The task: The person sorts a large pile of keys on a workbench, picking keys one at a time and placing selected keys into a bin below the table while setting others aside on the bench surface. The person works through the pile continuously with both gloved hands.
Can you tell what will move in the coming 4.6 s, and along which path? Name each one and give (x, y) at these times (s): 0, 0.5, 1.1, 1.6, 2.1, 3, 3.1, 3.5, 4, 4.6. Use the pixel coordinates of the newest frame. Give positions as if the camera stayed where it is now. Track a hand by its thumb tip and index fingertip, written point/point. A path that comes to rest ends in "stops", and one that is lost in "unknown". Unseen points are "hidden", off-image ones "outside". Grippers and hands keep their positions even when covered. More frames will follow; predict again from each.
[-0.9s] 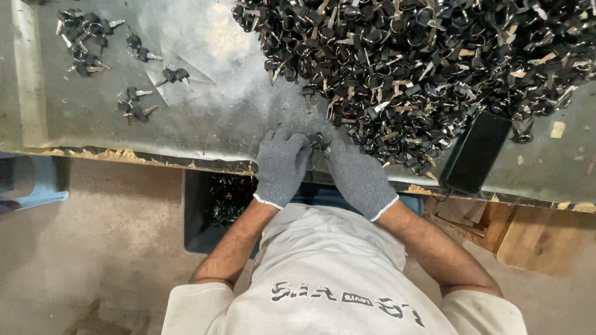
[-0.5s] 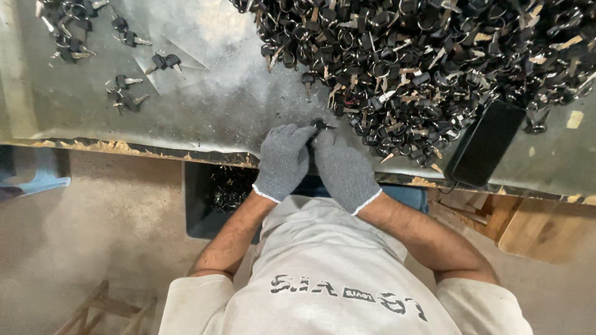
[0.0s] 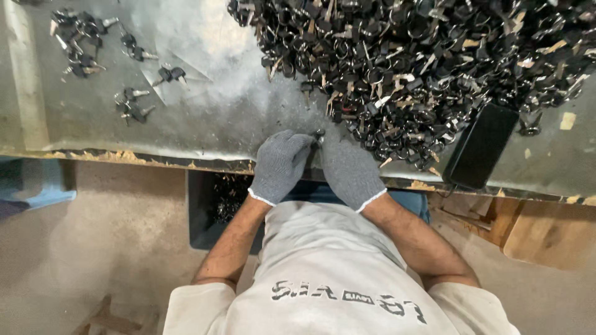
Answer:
pair of black-headed keys on a ring: (318, 136) (148, 40) stops
pair of black-headed keys on a ring: (307, 88) (311, 107) (314, 129) (315, 128) (314, 126) (317, 127) (319, 128) (312, 129) (313, 124) (317, 129)
left hand: (302, 146)/(304, 136) (314, 119)/(308, 106) (307, 142)/(306, 134) (308, 143)/(306, 134) (307, 144)/(303, 122) (308, 144)/(308, 123) (309, 143)/(306, 128) (306, 148)/(305, 133) (310, 148)/(300, 124) (304, 145)/(303, 124)
right hand: (326, 151)/(332, 124) (326, 154)/(334, 129) (323, 149)/(328, 122) (321, 154)/(328, 123) (329, 149)/(338, 137) (321, 149)/(330, 128) (324, 144)/(333, 124) (326, 159)/(332, 150) (324, 152)/(332, 129) (321, 156)/(331, 130)

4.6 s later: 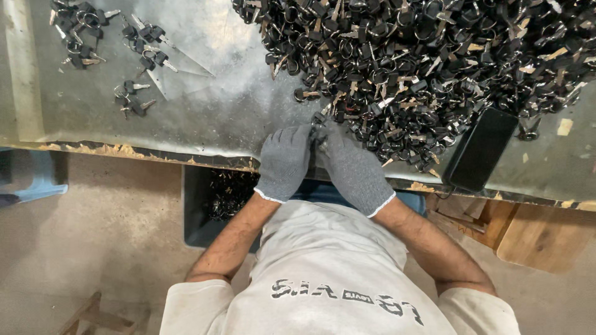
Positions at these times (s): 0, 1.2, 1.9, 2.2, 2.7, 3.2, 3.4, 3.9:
pair of black-headed keys on a ring: (319, 128) (315, 128) (224, 80) (178, 58) stops
pair of black-headed keys on a ring: (304, 95) (304, 95) (304, 95) (298, 122) (300, 120) (315, 133) stops
left hand: (305, 144)/(306, 123) (312, 140)/(304, 130) (287, 103)/(282, 84) (282, 119)/(291, 101) (301, 125)/(297, 106) (317, 141)/(308, 114) (319, 141)/(316, 125) (308, 144)/(306, 131)
right hand: (322, 156)/(333, 130) (331, 156)/(341, 140) (323, 150)/(333, 138) (324, 154)/(332, 135) (325, 161)/(334, 136) (318, 174)/(324, 164) (323, 166)/(329, 158) (322, 149)/(331, 136)

